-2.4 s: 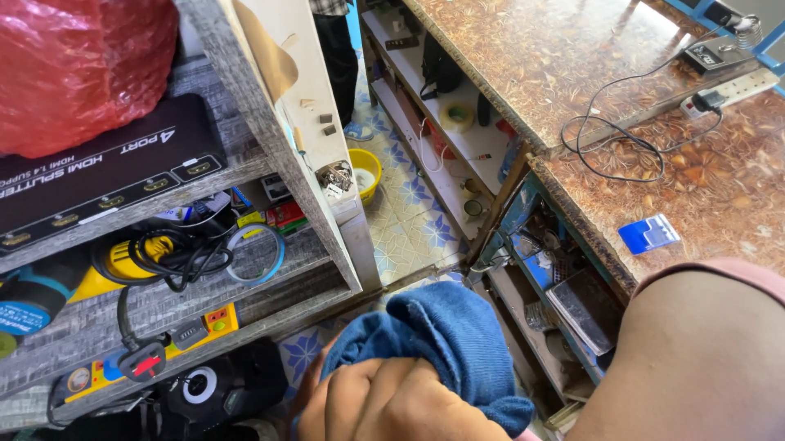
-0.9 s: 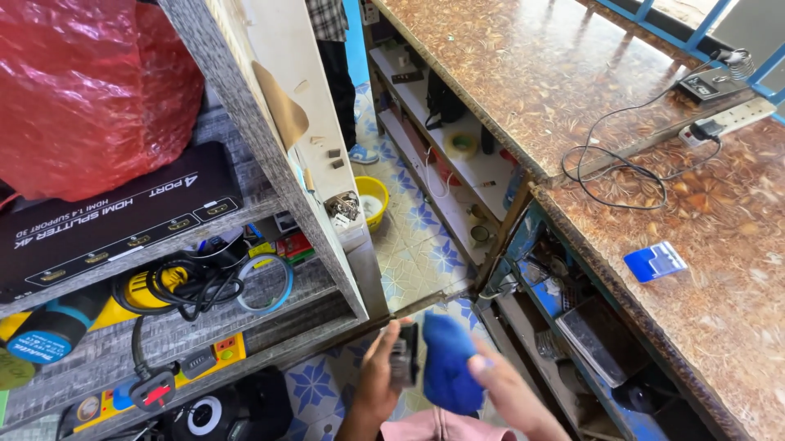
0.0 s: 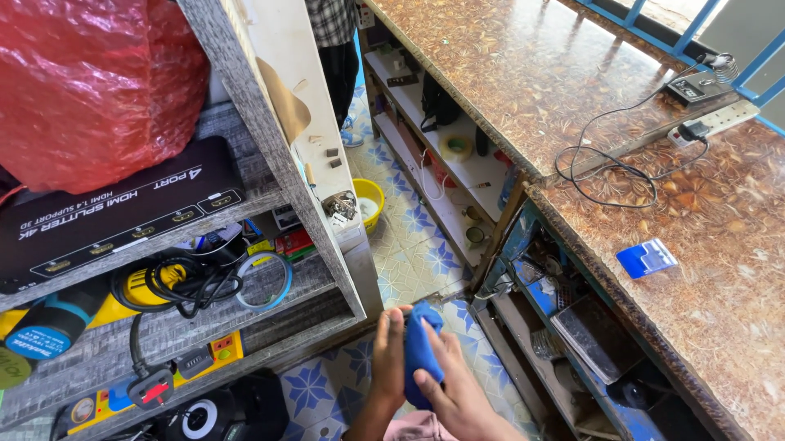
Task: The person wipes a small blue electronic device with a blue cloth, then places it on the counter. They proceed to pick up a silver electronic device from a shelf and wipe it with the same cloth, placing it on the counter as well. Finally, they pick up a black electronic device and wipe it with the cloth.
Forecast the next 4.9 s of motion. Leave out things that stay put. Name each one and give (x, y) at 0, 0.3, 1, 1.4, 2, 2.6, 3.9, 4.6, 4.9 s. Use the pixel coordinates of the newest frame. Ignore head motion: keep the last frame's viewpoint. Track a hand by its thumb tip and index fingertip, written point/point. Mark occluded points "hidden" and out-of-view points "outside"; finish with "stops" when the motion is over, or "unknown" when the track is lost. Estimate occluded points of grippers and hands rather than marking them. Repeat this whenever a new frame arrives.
blue cloth: (422, 353) (451, 350) (455, 366) (462, 360) (464, 367) (470, 363) (468, 352) stops
small silver and black electronic device: (404, 343) (430, 352) (427, 357) (430, 341) (434, 349) (430, 348) (427, 379) (432, 387) (433, 387)
left hand: (393, 312)/(411, 313) (435, 336)/(444, 327) (427, 338)/(426, 334) (440, 364)/(426, 320) (441, 372)/(435, 327) (432, 374)/(425, 329) (438, 356)/(441, 347) (446, 360)/(451, 361) (448, 362)/(456, 358)
right hand: (418, 370)/(423, 320) (464, 325)/(444, 304) (445, 357)/(442, 321) (463, 348)/(438, 313) (457, 360)/(451, 322) (467, 343)/(450, 322) (489, 323)/(480, 330) (481, 330)/(472, 329) (472, 334)/(472, 333)

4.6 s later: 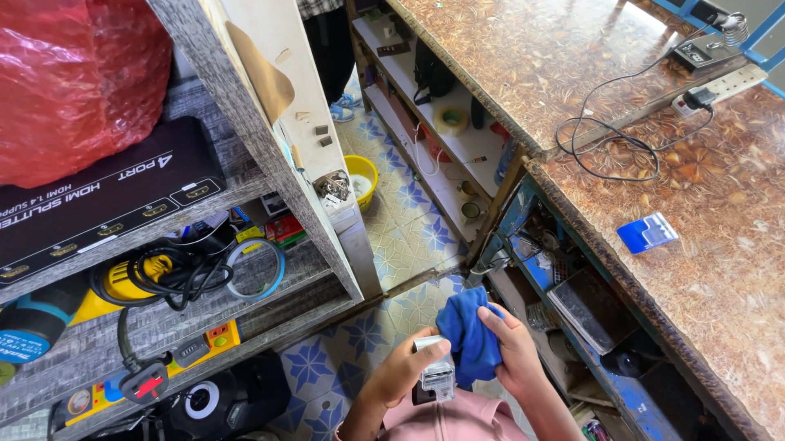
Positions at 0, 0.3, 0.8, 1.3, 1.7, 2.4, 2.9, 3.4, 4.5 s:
blue cloth: (470, 336) (467, 338) (470, 334) (475, 342) (476, 327) (455, 348) (443, 349) (471, 336) (458, 355)
small silver and black electronic device: (433, 370) (434, 369) (438, 373) (410, 341) (423, 337) (437, 342) (418, 341) (425, 348) (430, 337)
left hand: (447, 343)/(452, 343) (449, 345)/(456, 340) (454, 353)/(462, 346) (391, 302)/(415, 308) (420, 318)/(424, 303) (432, 320)/(446, 314) (405, 310)/(438, 314) (409, 319)/(447, 325) (420, 326)/(438, 315)
right hand: (481, 310)/(471, 309) (472, 315)/(472, 314) (477, 320)/(465, 296) (466, 338)/(474, 305) (472, 326)/(479, 293) (455, 317)/(443, 308) (446, 347)/(432, 320) (472, 311)/(466, 300) (454, 327)/(441, 319)

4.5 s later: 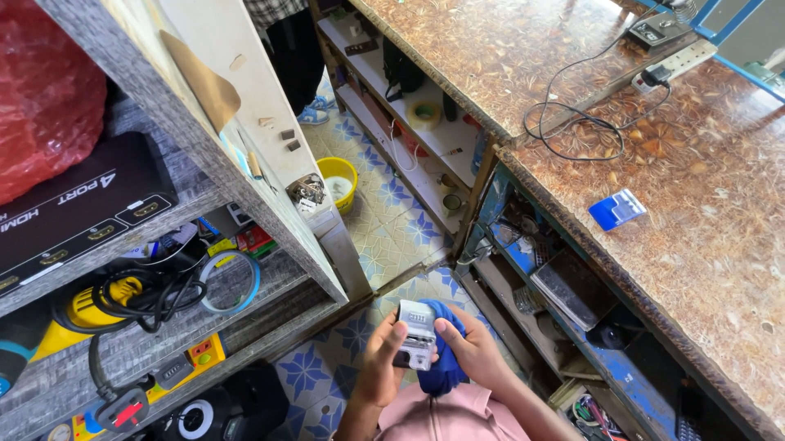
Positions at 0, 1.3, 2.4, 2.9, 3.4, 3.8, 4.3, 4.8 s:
blue cloth: (444, 350) (438, 350) (434, 353) (427, 348) (425, 361) (438, 340) (429, 346) (430, 345)
small silver and black electronic device: (415, 336) (414, 329) (400, 321) (400, 320) (376, 314) (407, 323) (395, 320) (396, 320)
left hand: (403, 325)/(422, 313) (400, 316)/(395, 308) (392, 312)/(398, 298) (389, 311)/(403, 302) (354, 309)/(369, 295) (407, 320)/(398, 301) (401, 319)/(392, 292) (409, 322)/(400, 295)
right hand: (438, 323)/(425, 316) (439, 322)/(420, 311) (426, 336)/(417, 311) (411, 353)/(418, 298) (417, 373)/(406, 327) (429, 339)/(424, 296) (413, 361)/(409, 313) (414, 362)/(412, 314)

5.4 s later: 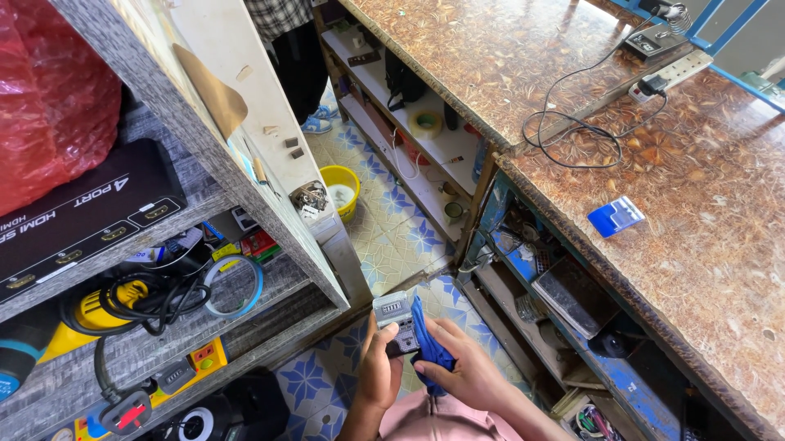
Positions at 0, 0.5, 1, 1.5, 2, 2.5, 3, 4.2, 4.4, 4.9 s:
blue cloth: (429, 347) (430, 346) (430, 346) (428, 348) (446, 333) (442, 345) (436, 344) (449, 347) (450, 349) (439, 348)
small silver and black electronic device: (396, 323) (396, 323) (395, 323) (394, 322) (391, 322) (410, 325) (407, 320) (423, 332) (411, 327) (415, 339)
left hand: (394, 327)/(395, 296) (396, 326)/(395, 296) (406, 323)/(396, 295) (402, 323)/(393, 297) (399, 325)/(393, 303) (424, 342)/(409, 306) (411, 329)/(395, 306) (422, 335)/(418, 312) (405, 322)/(403, 304) (424, 326)/(433, 328)
right hand: (414, 362)/(411, 315) (414, 361)/(411, 313) (413, 361)/(411, 316) (413, 365)/(411, 318) (436, 335)/(439, 295) (443, 349)/(427, 307) (442, 353)/(418, 317) (458, 313)/(447, 332) (452, 317)/(442, 324) (428, 351)/(428, 304)

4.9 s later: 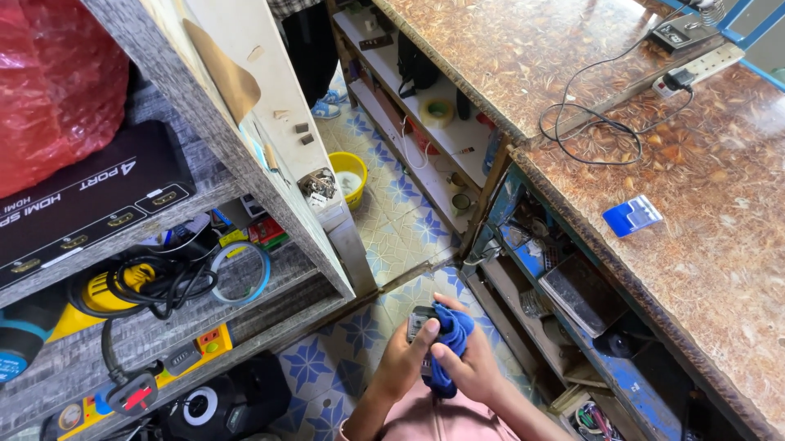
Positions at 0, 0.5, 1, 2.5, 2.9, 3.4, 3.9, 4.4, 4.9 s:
blue cloth: (448, 347) (459, 338) (467, 335) (470, 323) (468, 330) (468, 354) (466, 357) (471, 342) (476, 344)
small silver and black electronic device: (423, 336) (427, 345) (429, 335) (426, 327) (422, 324) (434, 332) (430, 330) (439, 345) (432, 339)
left hand: (433, 323)/(441, 325) (430, 318)/(434, 312) (432, 326)/(442, 305) (436, 350)/(422, 308) (434, 344)/(420, 305) (433, 355)/(433, 314) (440, 351)/(429, 314) (434, 371)/(433, 325) (423, 364)/(427, 317)
right hand: (437, 349)/(437, 301) (474, 310)/(471, 296) (471, 307)/(468, 302) (464, 309)/(470, 284) (453, 327)/(452, 314) (460, 322)/(467, 318) (450, 341)/(464, 325) (470, 309)/(469, 315) (474, 322)/(478, 315)

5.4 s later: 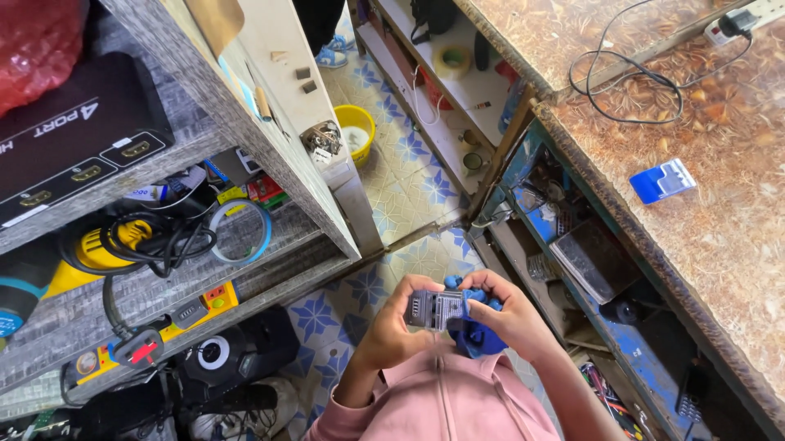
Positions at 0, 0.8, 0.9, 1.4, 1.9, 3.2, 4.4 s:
small silver and black electronic device: (437, 310) (434, 298) (435, 296) (436, 292) (436, 287) (439, 290) (441, 292)
left hand: (439, 335)/(437, 293) (439, 324)/(432, 282) (439, 320)/(432, 279) (438, 315)/(436, 274) (446, 311)/(431, 269) (448, 308)/(434, 274) (451, 315)/(440, 276)
right hand: (463, 303)/(463, 293) (458, 307)/(455, 287) (454, 310)/(453, 288) (448, 302)/(450, 287) (453, 296)/(469, 281) (456, 296)/(465, 276) (458, 296)/(463, 278)

